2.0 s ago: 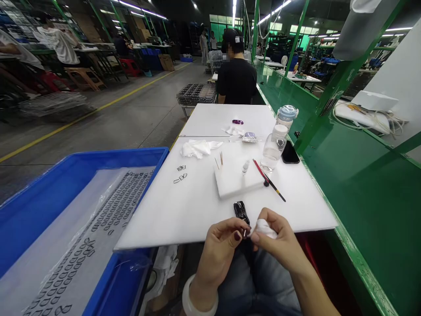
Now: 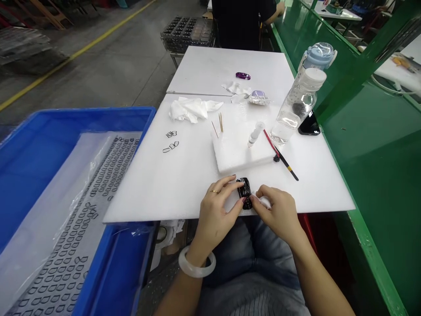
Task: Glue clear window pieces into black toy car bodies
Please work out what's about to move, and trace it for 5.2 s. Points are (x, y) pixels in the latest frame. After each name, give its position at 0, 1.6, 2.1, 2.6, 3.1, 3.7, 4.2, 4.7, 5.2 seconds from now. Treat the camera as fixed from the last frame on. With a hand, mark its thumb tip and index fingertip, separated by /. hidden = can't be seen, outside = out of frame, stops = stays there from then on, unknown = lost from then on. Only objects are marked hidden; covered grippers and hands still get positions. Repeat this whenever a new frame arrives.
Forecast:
black toy car body: (245, 192) (393, 230) outside outside outside outside outside outside hidden
black toy car body: hidden (356, 109) (352, 110) (384, 143) (254, 203) (254, 216) (253, 213) (253, 211) (255, 209)
small white wiping tissue: (262, 202) (296, 154) stops
clear glue syringe: (255, 135) (255, 135) (255, 135) (255, 135) (255, 135) (258, 174) (307, 198) (307, 201) (313, 215)
right hand: (253, 196)/(258, 203) (387, 227)/(397, 222) (337, 121)/(334, 124) (353, 157)/(360, 154) (248, 166)/(259, 155) (266, 176)/(252, 175) (342, 188)/(297, 219) (340, 196)/(296, 221) (371, 223)/(301, 232)

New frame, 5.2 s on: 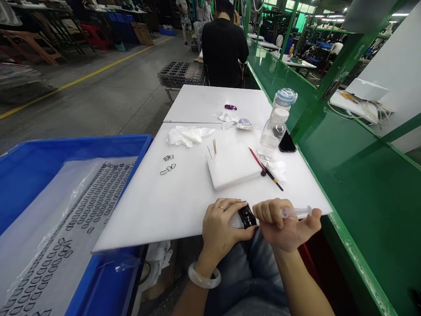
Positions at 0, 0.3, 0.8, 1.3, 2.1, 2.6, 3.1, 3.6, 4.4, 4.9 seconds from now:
black toy car body: (247, 216) (247, 216) (247, 216) (243, 206) stops
small white wiping tissue: (277, 169) (277, 169) (277, 169) (277, 169) (277, 169) (277, 169) (277, 169) (277, 169) (280, 166) (295, 176)
clear glue syringe: (291, 212) (288, 210) (284, 214) (243, 161) stops
left hand: (248, 224)/(247, 205) (249, 224)/(247, 205) (251, 226)/(247, 206) (244, 217)/(240, 188) (225, 210)/(234, 212) (225, 210)/(234, 211) (225, 210)/(235, 210) (225, 209)/(234, 210) (226, 217)/(235, 211) (18, 274)/(18, 276)
right hand: (321, 208)/(284, 228) (315, 202)/(282, 225) (303, 206)/(278, 230) (247, 151)/(237, 157) (281, 181)/(275, 187) (278, 182)/(274, 188) (278, 183)/(273, 189) (275, 189)/(273, 189) (285, 155)/(282, 163) unknown

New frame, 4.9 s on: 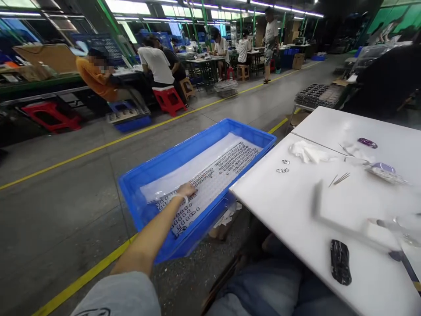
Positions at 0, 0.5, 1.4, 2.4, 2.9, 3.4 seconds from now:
small white wiping tissue: outside outside outside (375, 294) (373, 292) (400, 299)
small clear black-edged window piece: hidden (211, 178) outside (353, 274) (346, 267) hidden
left hand: (208, 177)/(206, 177) (214, 178)/(210, 181) outside (346, 274)/(351, 267) (339, 266)/(347, 257) (338, 263)/(347, 252)

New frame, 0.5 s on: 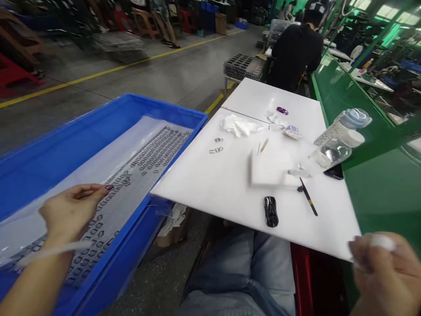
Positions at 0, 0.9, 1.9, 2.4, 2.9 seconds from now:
small white wiping tissue: (378, 243) (309, 257) (292, 223) (292, 222) (304, 219)
small clear black-edged window piece: (111, 187) (289, 253) (278, 217) (274, 214) hidden
left hand: (116, 185)/(111, 191) (286, 258)/(283, 249) (274, 219)/(276, 213) (270, 216)/(273, 207) (269, 214)/(274, 203)
right hand: (348, 241)/(347, 243) (299, 265)/(296, 257) (282, 217)/(278, 215) (280, 216)/(278, 216) (298, 220)/(293, 214)

